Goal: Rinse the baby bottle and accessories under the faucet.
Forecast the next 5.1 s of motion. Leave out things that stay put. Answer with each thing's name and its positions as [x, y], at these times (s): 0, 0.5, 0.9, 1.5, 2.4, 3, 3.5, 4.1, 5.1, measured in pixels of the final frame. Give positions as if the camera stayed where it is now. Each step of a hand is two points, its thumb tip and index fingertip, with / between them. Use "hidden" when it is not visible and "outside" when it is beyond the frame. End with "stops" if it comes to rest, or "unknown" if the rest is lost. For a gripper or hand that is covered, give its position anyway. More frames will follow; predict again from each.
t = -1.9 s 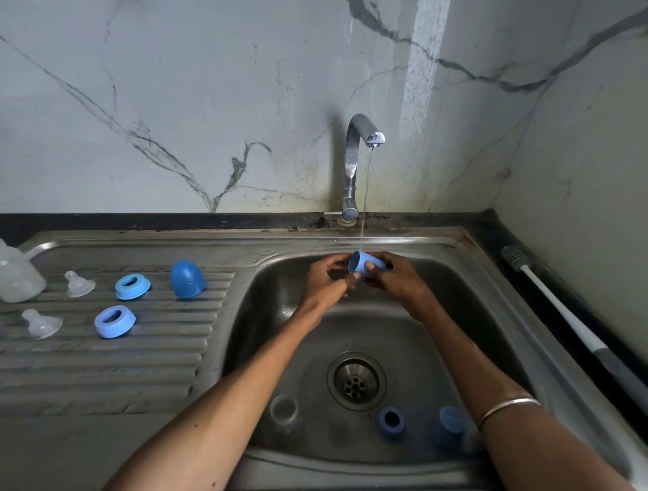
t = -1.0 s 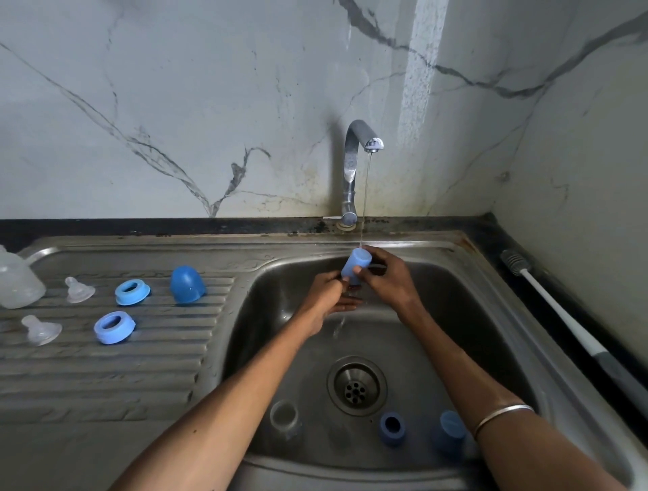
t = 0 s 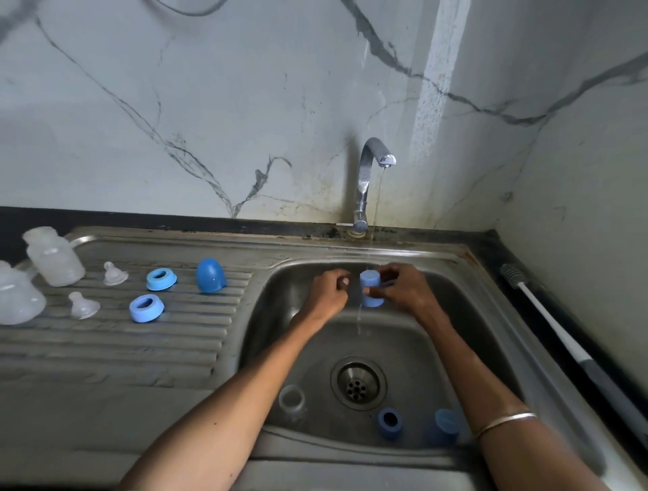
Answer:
light blue bottle cap: [372, 288] [333, 291] [219, 301] [189, 301] stops
clear baby bottle: [293, 403] [293, 403] [293, 403] [293, 403] [293, 403] [293, 403] [293, 403] [293, 403] [334, 328]
left hand: [344, 280]/[349, 273] [274, 301]/[277, 317] [149, 321]/[165, 328] [119, 326]/[133, 311] [185, 317]/[202, 290] [345, 311]/[349, 298] [316, 311]/[316, 304] [314, 322]/[317, 313] [308, 300]/[317, 296]
right hand: [365, 294]/[373, 275] [325, 297]/[338, 279] [212, 307]/[229, 284] [180, 311]/[203, 280] [252, 313]/[257, 298] [355, 333]/[354, 318] [321, 381]/[310, 355] [307, 415]/[285, 385] [332, 338]/[333, 317]

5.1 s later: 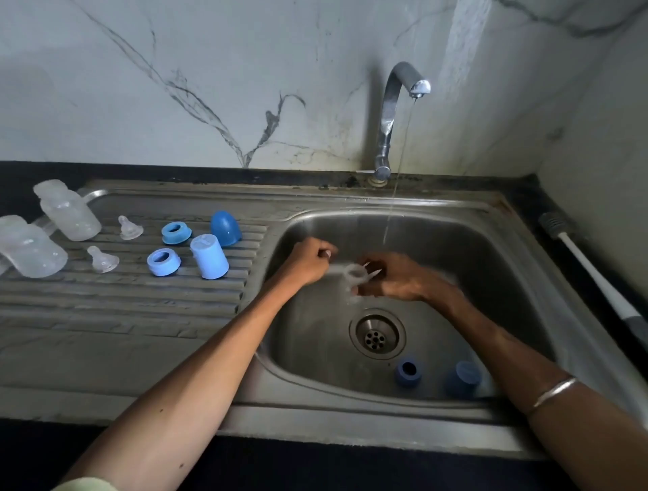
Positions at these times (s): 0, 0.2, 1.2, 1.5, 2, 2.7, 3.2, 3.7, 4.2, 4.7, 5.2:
clear baby bottle: [354, 281] [374, 254] [379, 211] [385, 215] [389, 219] [392, 235] [394, 226] [394, 220] [390, 232] stops
left hand: [327, 253]/[336, 249] [346, 242]/[358, 238] [360, 223]/[366, 223] [366, 224]/[370, 226] [375, 223]/[378, 231] [379, 234]/[373, 220] [378, 241]/[382, 230] [378, 238]/[373, 225] [380, 242]/[372, 214] [387, 250]/[377, 213] [388, 254]/[386, 216]
right hand: [352, 291]/[353, 271] [379, 248]/[380, 228] [392, 212]/[393, 203] [394, 209]/[393, 203] [398, 207]/[396, 203] [386, 252]/[388, 232] [382, 233]/[396, 214] [389, 222]/[399, 208] [380, 243]/[390, 226] [384, 245]/[393, 214] [382, 244]/[394, 216]

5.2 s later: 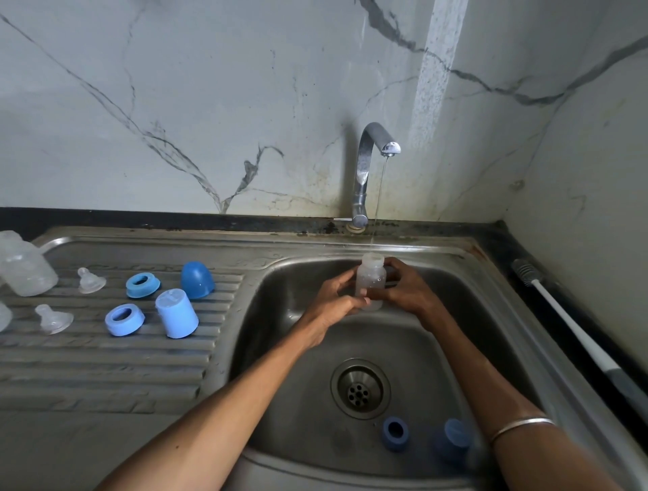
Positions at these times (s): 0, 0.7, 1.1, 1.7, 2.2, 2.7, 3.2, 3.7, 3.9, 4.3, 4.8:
clear baby bottle: [371, 281] [370, 285] [373, 273] [363, 291] [367, 305] [369, 305] [363, 296] [359, 292] [364, 287] [366, 277] [365, 286]
left hand: [368, 304]/[365, 264] [376, 311]/[366, 280] [361, 294]/[356, 280] [330, 279]/[348, 302] [341, 279]/[353, 296] [344, 287]/[352, 300] [358, 299]/[349, 289] [345, 282]/[345, 273] [356, 288]/[353, 269] [357, 288]/[354, 268] [353, 287]/[353, 282]
right hand: [361, 293]/[373, 264] [361, 278]/[364, 270] [373, 265]/[380, 252] [360, 299]/[364, 276] [363, 299]/[370, 282] [361, 301]/[367, 286] [366, 288]/[369, 288] [358, 311]/[363, 287] [359, 308]/[367, 285] [353, 293]/[370, 265] [357, 303]/[373, 275]

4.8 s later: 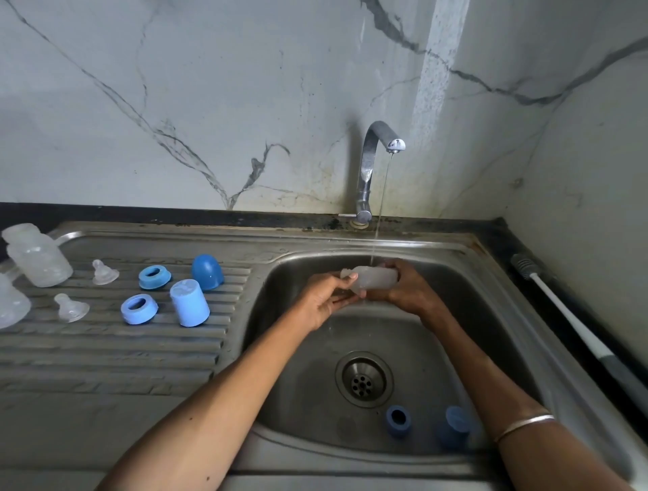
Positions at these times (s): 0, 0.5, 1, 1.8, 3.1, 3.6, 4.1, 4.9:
clear baby bottle: [370, 279] [354, 274] [275, 269] outside outside stops
left hand: [358, 280]/[358, 275] [342, 267]/[343, 268] [276, 296]/[263, 273] outside outside [173, 315]/[174, 295] [348, 315]/[353, 306] [333, 386]/[334, 376]
right hand: [362, 296]/[377, 268] [346, 292]/[358, 264] [264, 324]/[275, 272] [41, 343]/[41, 322] [72, 346]/[73, 315] [225, 315]/[221, 293] [355, 334]/[351, 323] [349, 427]/[342, 416]

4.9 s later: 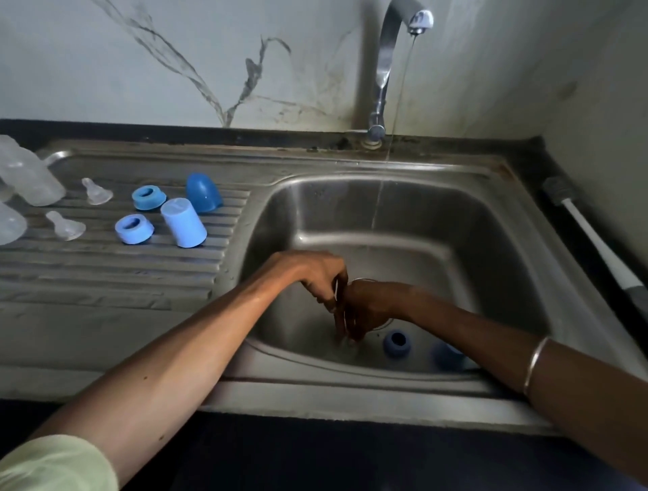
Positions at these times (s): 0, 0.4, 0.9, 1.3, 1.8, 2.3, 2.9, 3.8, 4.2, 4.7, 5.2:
clear bottle nipple: [347, 347] [349, 318] [369, 220] [380, 191] [383, 189] [379, 186] [379, 179] [383, 188] [383, 190] [371, 204] [368, 203]
left hand: [334, 308]/[336, 300] [323, 287]/[337, 287] [361, 249]/[368, 208] [370, 218]/[367, 181] [383, 191]/[379, 179] [386, 193]/[380, 184] [386, 192]/[378, 167] [385, 185]/[379, 177] [383, 192]/[380, 181] [373, 191]/[372, 178] [335, 201]/[352, 189]
right hand: [349, 345]/[342, 336] [350, 309]/[346, 305] [383, 219]/[379, 215] [391, 189]/[389, 190] [396, 184]/[394, 185] [386, 185]/[386, 177] [387, 186]/[387, 184] [383, 200]/[385, 188] [380, 191]/[377, 197] [373, 208]/[375, 190] [362, 206]/[369, 201]

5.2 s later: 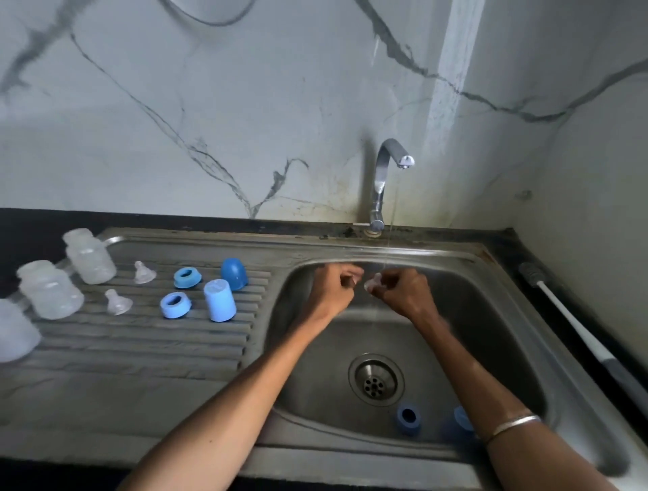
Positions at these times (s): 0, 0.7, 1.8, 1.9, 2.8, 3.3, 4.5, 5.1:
clear bottle nipple: [374, 283] [231, 302] [73, 343] [73, 342] [75, 344] [75, 344] hidden hidden
blue bottle screw ring: [408, 419] [408, 419] [408, 419] [408, 419] [408, 419] [408, 419] [389, 375] [387, 288]
left hand: [346, 281]/[360, 272] [186, 321]/[212, 307] outside/[22, 346] outside/[24, 343] [298, 305]/[318, 281] [352, 320]/[365, 313] [361, 334]/[369, 330] [355, 295]/[368, 275]
right hand: [369, 286]/[374, 281] [229, 312]/[236, 296] [68, 353]/[77, 334] [72, 355]/[80, 333] [342, 292]/[330, 291] [388, 349]/[379, 344] [388, 387]/[383, 367] [382, 284]/[386, 280]

